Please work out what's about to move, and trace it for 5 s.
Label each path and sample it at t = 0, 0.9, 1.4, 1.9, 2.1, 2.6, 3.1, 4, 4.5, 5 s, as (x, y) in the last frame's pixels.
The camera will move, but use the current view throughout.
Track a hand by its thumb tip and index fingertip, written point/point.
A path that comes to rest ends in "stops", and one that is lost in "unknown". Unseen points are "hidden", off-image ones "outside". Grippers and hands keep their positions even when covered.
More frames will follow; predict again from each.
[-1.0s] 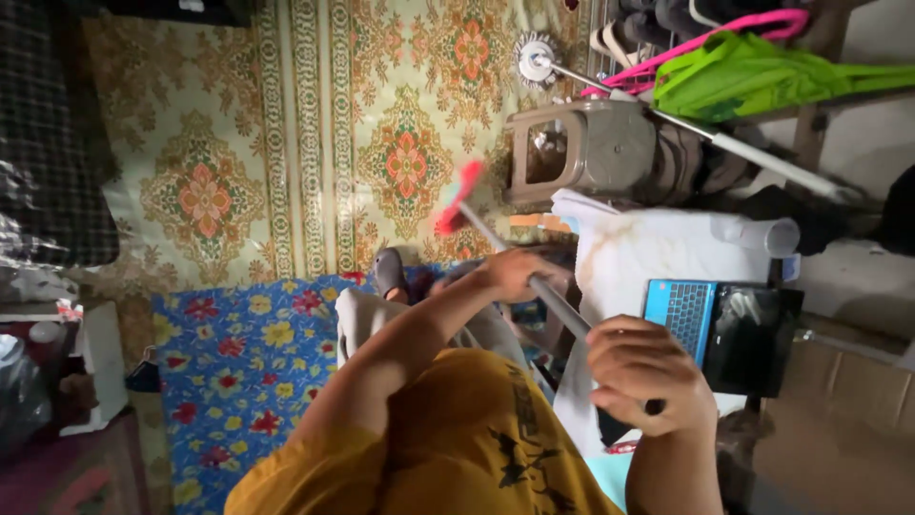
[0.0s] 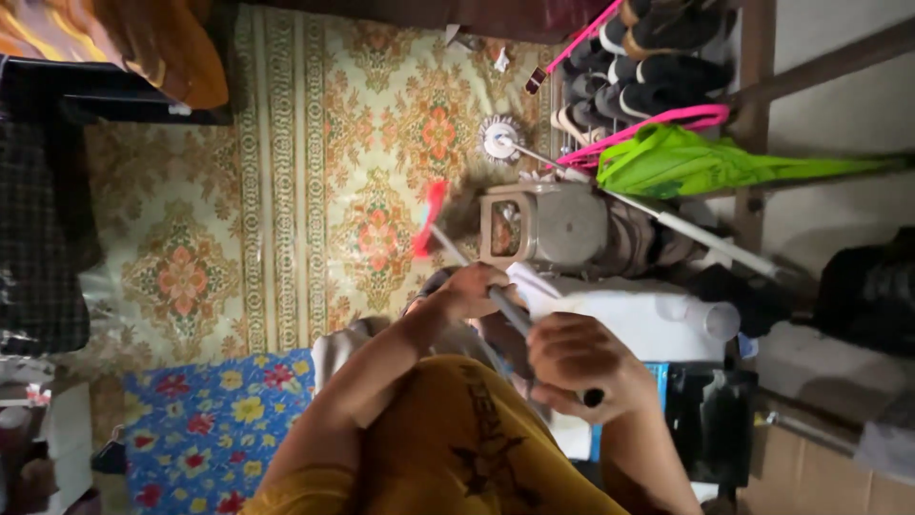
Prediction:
red broom with gray handle: (497, 296) (502, 178) (274, 117) (111, 141) (90, 138) (25, 43) outside outside (343, 36) outside
left hand: (508, 296)/(501, 291) (516, 211)/(522, 200) (336, 143)/(336, 140) (204, 130)/(203, 138) (183, 122)/(184, 137) (110, 51)/(113, 73) outside/(62, 19) outside/(249, 16) (317, 46)/(332, 52) outside
right hand: (534, 392)/(555, 378) (578, 223)/(586, 222) (313, 78)/(336, 85) (121, 89)/(146, 75) (108, 64)/(123, 43) outside outside outside outside outside

